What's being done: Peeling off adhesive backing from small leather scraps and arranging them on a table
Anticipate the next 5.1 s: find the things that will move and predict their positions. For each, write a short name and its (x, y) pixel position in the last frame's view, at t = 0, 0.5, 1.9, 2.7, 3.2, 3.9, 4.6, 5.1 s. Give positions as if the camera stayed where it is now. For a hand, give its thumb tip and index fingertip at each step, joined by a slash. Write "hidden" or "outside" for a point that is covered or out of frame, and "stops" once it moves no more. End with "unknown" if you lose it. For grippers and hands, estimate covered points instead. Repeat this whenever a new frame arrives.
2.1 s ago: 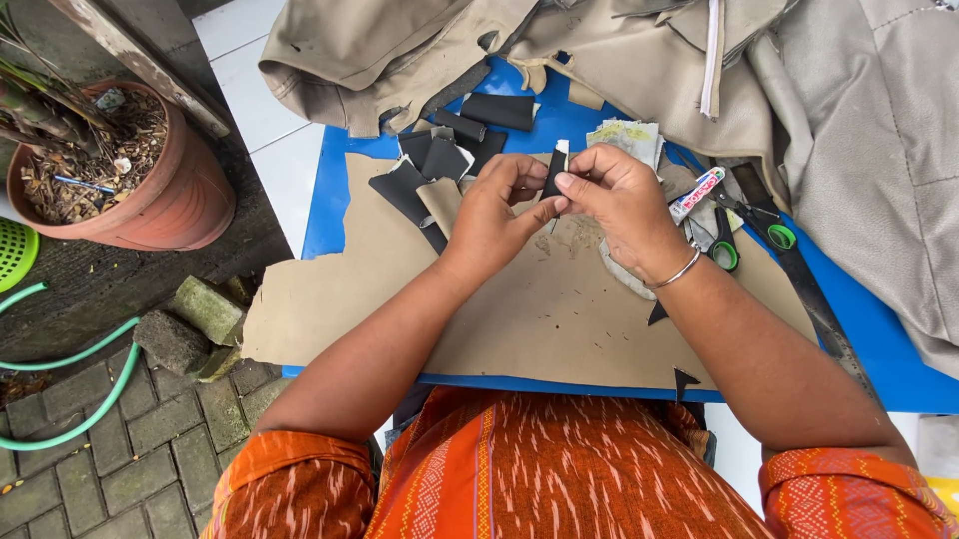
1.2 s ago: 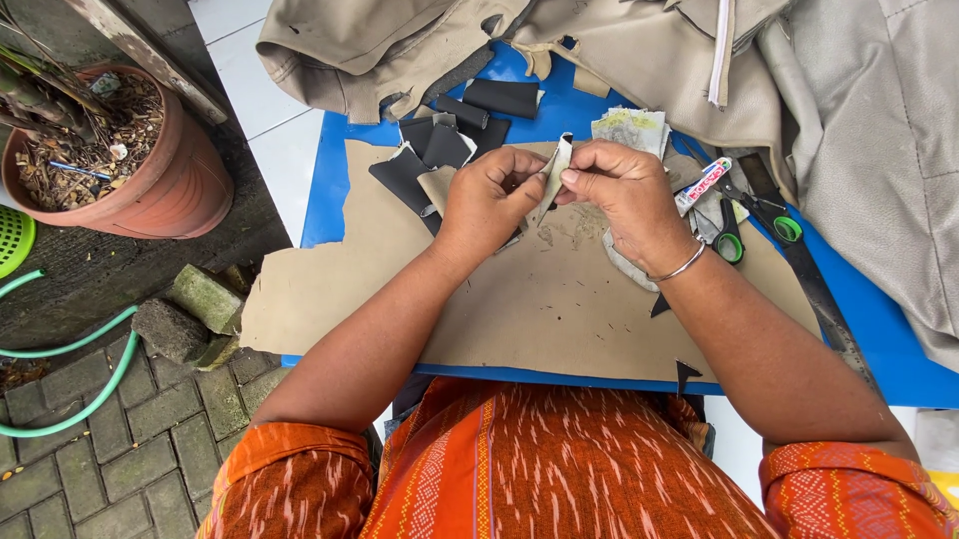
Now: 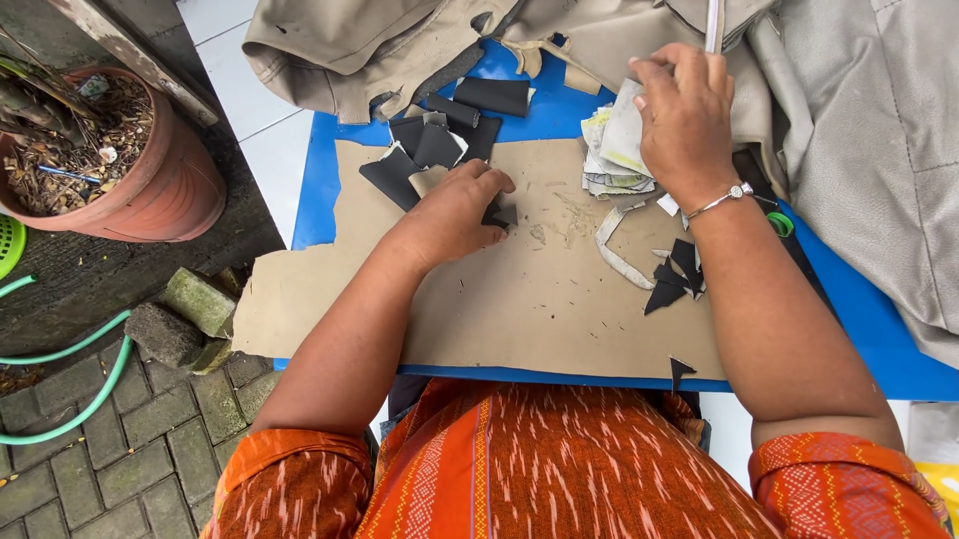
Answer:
black leather scrap with white and yellow backing: (625, 129) (631, 112) hidden hidden (646, 123) (646, 123) hidden hidden
black leather scrap with grey backing: (501, 214) (496, 194) (585, 140) (604, 140) stops
black leather scrap with yellow-edged white backing: (437, 145) (437, 145) (437, 145) (451, 138) (530, 181) (545, 171) (539, 144) (498, 166)
left hand: (502, 238)/(513, 192) (506, 191)/(504, 159) (535, 211)/(539, 207) (439, 124)/(440, 120) (526, 161)/(523, 153) (547, 171)/(540, 160) (484, 130)/(497, 130) (475, 124)/(482, 111)
right hand: (640, 101)/(634, 65) (617, 162)/(618, 144) (623, 111)/(613, 114) (598, 159)/(613, 135) (554, 169)/(548, 172) (562, 163)/(560, 166) (604, 131)/(593, 134) (596, 169)/(604, 153)

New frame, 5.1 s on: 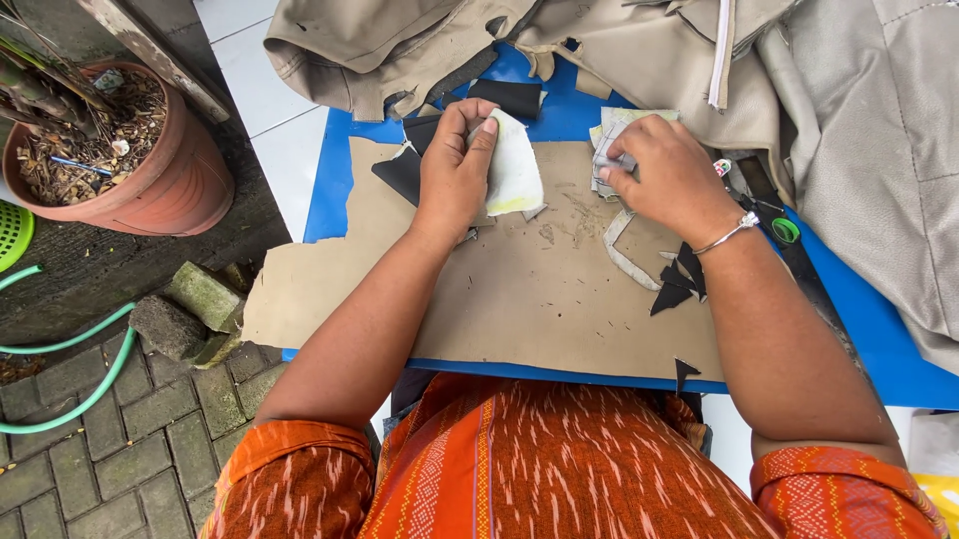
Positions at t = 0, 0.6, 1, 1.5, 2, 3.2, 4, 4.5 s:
black leather scrap with yellow-edged white backing: (511, 165) (502, 177) (611, 136) (621, 136) hidden (631, 123) stops
small grey leather scrap: (470, 115) (470, 115) (470, 115) (470, 115) hidden (546, 146) (561, 156) (567, 155)
left hand: (489, 124)/(496, 112) (495, 134)/(491, 112) (507, 131)/(496, 109) (493, 163)/(487, 132) (491, 155)/(489, 119) (549, 162)/(537, 149) (547, 166)/(536, 140) (541, 170)/(538, 136)
right hand: (605, 173)/(613, 158) (591, 162)/(595, 154) (628, 135)/(646, 111) (639, 145)/(635, 130) (580, 158)/(580, 147) (563, 165)/(562, 155) (589, 146)/(585, 148) (586, 164)/(605, 150)

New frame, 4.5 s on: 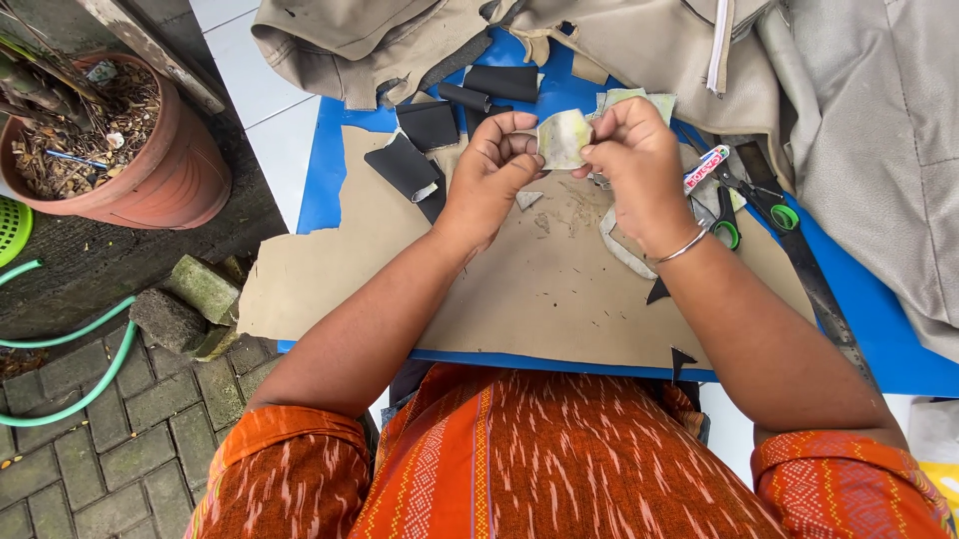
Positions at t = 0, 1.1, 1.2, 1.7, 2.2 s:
small grey leather scrap: (563, 141) (627, 125) (618, 124) (637, 115) (637, 115)
folded black leather scrap: (427, 123) (442, 126) (449, 117) (525, 166) (525, 151)
left hand: (537, 157)/(534, 122) (433, 135)/(432, 108) (433, 126)/(432, 102) (521, 155)/(528, 131) (499, 117)/(529, 114)
right hand: (583, 150)/(603, 136) (639, 109)/(637, 107) (627, 112)/(623, 110) (566, 158)/(546, 132) (571, 155)/(557, 147)

